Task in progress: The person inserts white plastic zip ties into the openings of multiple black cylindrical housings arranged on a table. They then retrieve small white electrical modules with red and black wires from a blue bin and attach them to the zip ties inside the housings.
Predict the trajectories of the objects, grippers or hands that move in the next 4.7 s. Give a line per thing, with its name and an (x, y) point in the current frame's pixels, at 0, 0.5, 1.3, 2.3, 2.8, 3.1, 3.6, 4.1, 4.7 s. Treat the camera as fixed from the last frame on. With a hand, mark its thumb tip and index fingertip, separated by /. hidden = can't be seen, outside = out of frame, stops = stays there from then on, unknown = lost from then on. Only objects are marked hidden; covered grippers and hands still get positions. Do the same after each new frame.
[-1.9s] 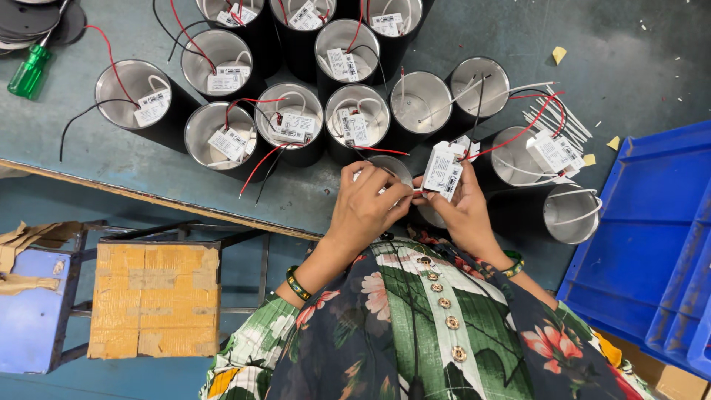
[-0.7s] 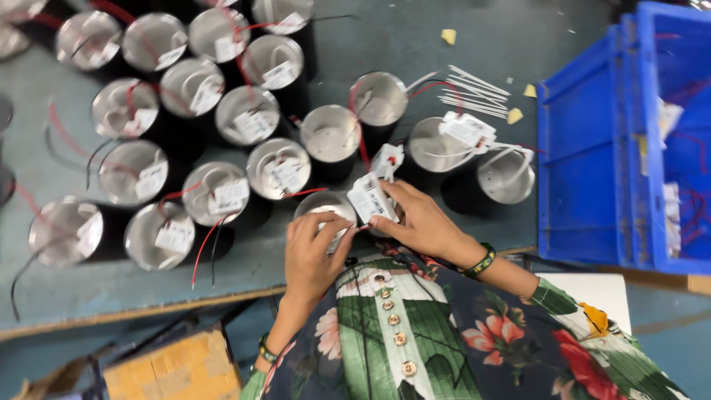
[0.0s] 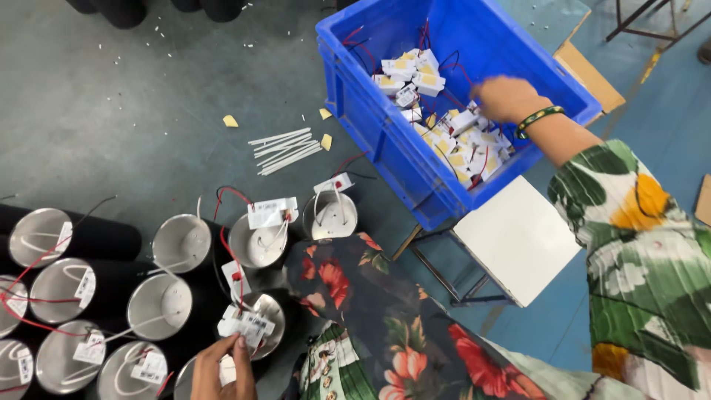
white electrical module with red and black wires: (247, 326) (245, 318) hidden (260, 311) stops
white electrical module with red and black wires: hidden (437, 87) (278, 285) (221, 294) (214, 269) (216, 240) (210, 246) (213, 255) (212, 259)
left hand: (243, 336)/(235, 335) (287, 312)/(280, 311) (248, 314)/(252, 285) (208, 370)/(200, 356) outside (94, 371)/(91, 358) (180, 305)/(182, 295) (198, 303)/(194, 301) (202, 304)/(195, 305)
right hand: (472, 114)/(461, 97) (441, 105)/(435, 82) (305, 291)/(269, 259) (237, 314)/(218, 295) (230, 290)/(212, 272) (233, 261)/(214, 245) (222, 271)/(206, 244) (221, 275)/(207, 248) (223, 279)/(210, 253)

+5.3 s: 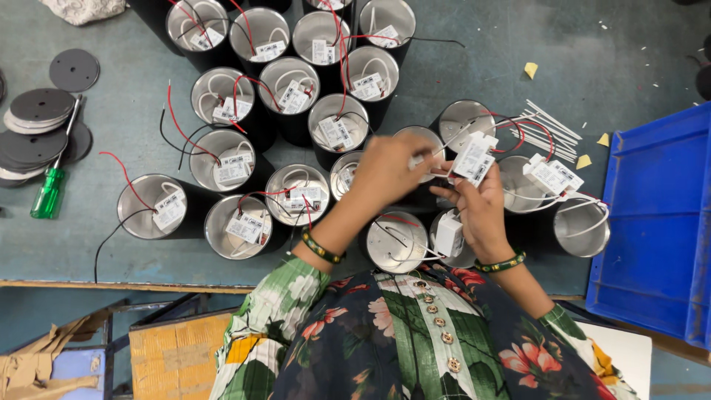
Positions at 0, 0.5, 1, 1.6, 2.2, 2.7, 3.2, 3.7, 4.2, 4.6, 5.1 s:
white electrical module with red and black wires: (474, 160) (477, 158) (477, 159) (480, 157) (474, 158) (476, 159) (477, 157) (475, 154) (472, 155) (468, 150) (445, 162)
left hand: (434, 161)/(432, 151) (454, 144)/(444, 136) (445, 150)/(444, 145) (442, 171)/(436, 163) (440, 174)/(436, 167) (441, 175)/(435, 168) (446, 169)/(443, 163) (446, 172)/(439, 165) (447, 174)/(442, 167) (445, 167)/(439, 163) (401, 139)/(406, 134)
right hand: (457, 180)/(466, 158) (463, 178)/(471, 156) (464, 178)/(472, 155) (464, 175)/(476, 153) (460, 174)/(472, 151) (461, 175)/(475, 153) (463, 175)/(475, 153) (461, 173)/(473, 153) (461, 175)/(474, 152) (458, 172)/(464, 148) (535, 213)/(530, 191)

